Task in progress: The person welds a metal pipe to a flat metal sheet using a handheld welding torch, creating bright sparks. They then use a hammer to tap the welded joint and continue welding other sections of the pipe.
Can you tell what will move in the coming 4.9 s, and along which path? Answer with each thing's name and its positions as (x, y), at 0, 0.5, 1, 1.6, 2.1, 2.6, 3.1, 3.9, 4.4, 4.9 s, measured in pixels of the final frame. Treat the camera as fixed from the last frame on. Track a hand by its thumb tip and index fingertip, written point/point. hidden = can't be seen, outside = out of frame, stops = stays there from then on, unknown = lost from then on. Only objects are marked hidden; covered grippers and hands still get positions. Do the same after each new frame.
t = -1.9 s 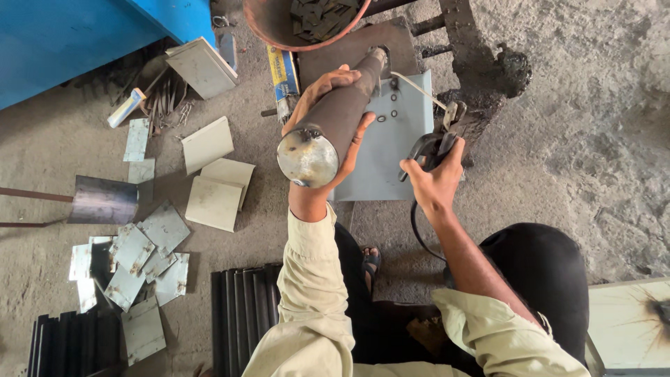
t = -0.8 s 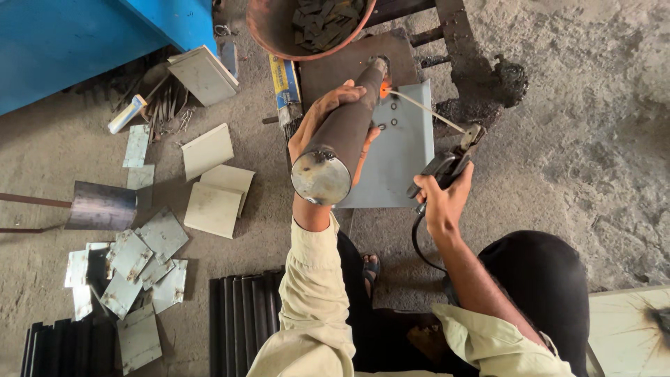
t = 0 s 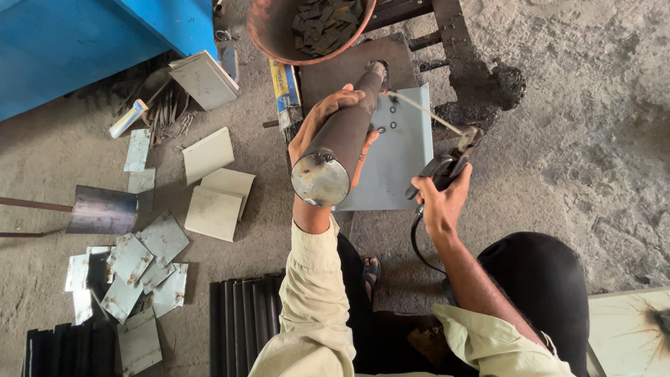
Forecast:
dark metal pipe with capped end: (344, 131) (335, 131) (316, 140) (317, 135) (342, 124) (360, 115) (349, 119) (359, 124) (453, 101) (440, 109)
black welding electrode holder with rod: (444, 170) (478, 165) (476, 164) (492, 159) (507, 147) (510, 152) (503, 160) (475, 166) (469, 191) (447, 195)
left hand: (377, 130)/(350, 96) (356, 111)/(341, 106) (369, 109)/(352, 108) (372, 109)/(362, 111) (372, 108)/(365, 108) (377, 107)/(371, 108) (383, 100)/(376, 98) (392, 99)/(380, 95) (394, 101)/(388, 100) (391, 100)/(388, 100)
right hand: (420, 178)/(445, 168) (454, 169)/(482, 156) (452, 167)/(479, 154) (462, 163)/(496, 150) (467, 157)/(508, 147) (479, 156)/(519, 141) (489, 151)/(513, 147) (475, 153)/(483, 152) (513, 160)/(489, 147) (500, 160)/(482, 144)

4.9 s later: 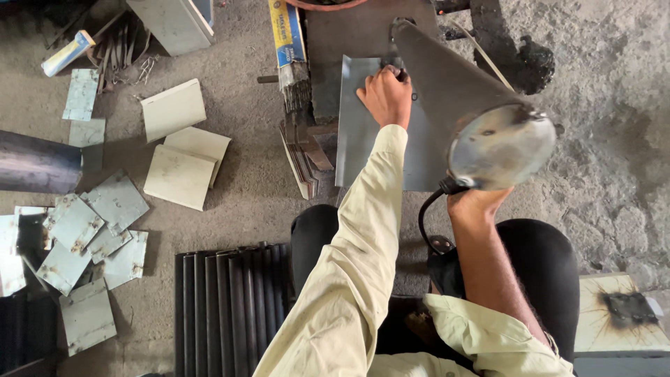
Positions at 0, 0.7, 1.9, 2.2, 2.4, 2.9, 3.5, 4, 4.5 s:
dark metal pipe with capped end: (452, 92) (358, 98) (332, 94) (327, 93) (321, 95) (324, 95) (324, 95) (328, 95) (330, 96)
black welding electrode holder with rod: (456, 185) (490, 166) (478, 162) (470, 161) (465, 157) (460, 154) (462, 159) (456, 161) (458, 164)
left hand: (402, 75)/(398, 74) (395, 76)/(381, 76) (392, 73)/(385, 76) (390, 72)/(383, 77) (389, 71)/(381, 77) (391, 71)/(385, 77) (388, 73)/(382, 80) (390, 74)/(383, 79) (389, 72)/(376, 71)
right hand: (521, 156)/(500, 136) (492, 154)/(499, 151) (473, 152)/(485, 150) (459, 149)/(474, 151) (452, 145)/(466, 149) (450, 141)/(462, 145) (460, 144)/(466, 147) stops

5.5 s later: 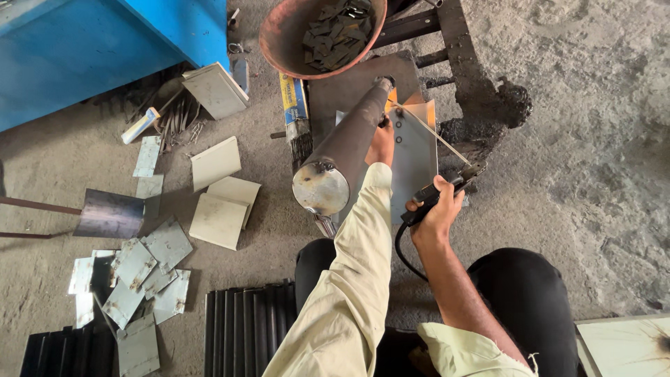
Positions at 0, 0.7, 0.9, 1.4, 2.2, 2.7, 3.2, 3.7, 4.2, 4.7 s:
black welding electrode holder with rod: (438, 194) (440, 192) (441, 193) (450, 195) (457, 193) (455, 192) (455, 187) (452, 200) (451, 191) (438, 178)
left hand: (387, 115)/(374, 116) (384, 121)/(375, 120) (387, 128)/(378, 121) (390, 120)/(378, 119) (387, 119)/(379, 116) (385, 118)/(381, 115) (372, 126)/(368, 121) (329, 160)/(324, 148) (320, 162)/(318, 144) (334, 150)/(331, 132)
right hand: (439, 179)/(442, 182) (442, 180)/(444, 182) (443, 180)/(445, 183) (453, 179)/(456, 183) (456, 182)/(464, 183) (457, 182)/(463, 182) (457, 176)/(465, 175) (461, 186)/(464, 188) (430, 191)/(458, 179) (417, 180)/(441, 168)

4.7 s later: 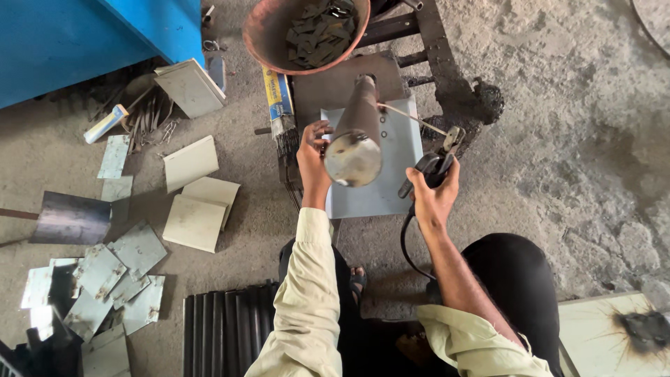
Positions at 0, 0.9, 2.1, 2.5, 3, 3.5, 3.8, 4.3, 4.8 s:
dark metal pipe with capped end: (359, 124) (340, 133) (326, 139) (326, 135) (321, 134) stops
black welding electrode holder with rod: (432, 168) (430, 168) (418, 169) (434, 174) (426, 175) (420, 177) (416, 176) (410, 173) (437, 175)
left hand: (330, 142)/(327, 124) (325, 145)/(321, 132) (328, 142)/(322, 131) (326, 143)/(319, 133) (325, 142)/(317, 134) (326, 138)/(317, 128) (326, 139)/(318, 131) (325, 140)/(316, 131) (319, 145)/(313, 134)
right hand: (412, 169)/(435, 158) (409, 171)/(433, 156) (400, 173)/(425, 154) (415, 175)/(435, 166) (406, 177)/(425, 167) (399, 182)/(421, 167) (396, 183)/(420, 164) (387, 185)/(420, 157) (425, 167)/(438, 165)

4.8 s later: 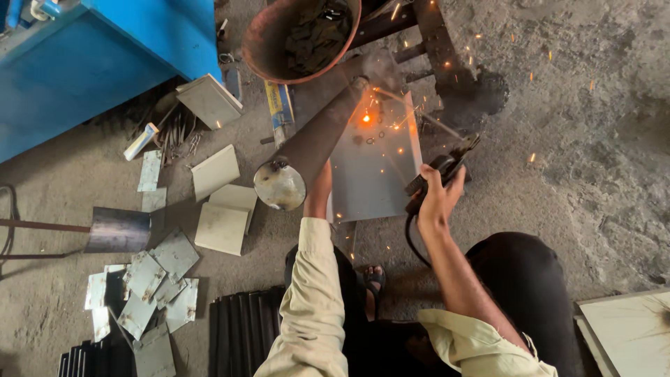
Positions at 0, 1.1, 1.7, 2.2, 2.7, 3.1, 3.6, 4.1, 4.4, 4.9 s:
dark metal pipe with capped end: (317, 139) (323, 144) (322, 145) (327, 130) (353, 123) (354, 131) (365, 122) (383, 169) (441, 231) outside
blue-grey metal sheet with folded edges: (371, 160) (371, 160) (371, 160) (371, 160) (371, 160) (371, 160) (371, 160) (375, 175) (378, 132) outside
black welding electrode holder with rod: (440, 173) (431, 181) (430, 184) (464, 181) (651, 246) outside (620, 325) (570, 292) stops
left hand: (324, 148)/(318, 138) (324, 153)/(315, 141) (325, 151)/(317, 139) (323, 149)/(317, 136) (296, 133)/(308, 113) (280, 140)/(303, 116) (279, 116)/(326, 95) (361, 140)/(363, 107) (467, 243)/(471, 191) (433, 184)/(420, 114)
right hand: (426, 165)/(441, 163) (431, 170)/(434, 171) (433, 171)/(427, 179) (475, 165)/(466, 162) outside/(641, 226) outside/(657, 310) (626, 315)/(641, 291) (476, 228)/(435, 243) (430, 294)/(446, 268) outside

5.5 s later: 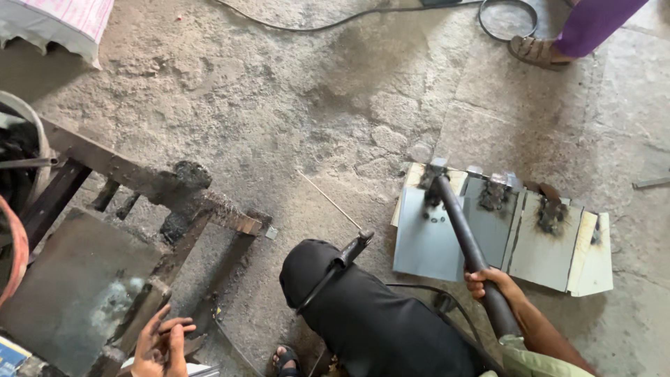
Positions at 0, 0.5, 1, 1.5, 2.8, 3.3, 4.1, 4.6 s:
dark metal pipe with capped end: (473, 257) (449, 148) (453, 74) hidden hidden hidden hidden hidden
blue-grey metal sheet with folded edges: (432, 232) (460, 102) hidden hidden hidden hidden hidden hidden
light grey metal sheet with weld marks: (545, 243) (545, 243) (545, 243) (545, 243) (562, 220) (434, 269) outside (90, 332)
left hand: (176, 330)/(163, 311) (171, 340)/(159, 320) (205, 336)/(194, 319) (227, 355)/(223, 338) (212, 294)/(209, 275) (208, 330)/(207, 314) outside (100, 371)/(77, 376)
right hand: (475, 275)/(467, 266) (469, 193)/(474, 180) (494, 162)/(501, 148) (448, 270)/(453, 265) (546, 260)/(525, 256) (487, 200)/(482, 200) (158, 347)/(148, 339) (167, 334)/(174, 308)

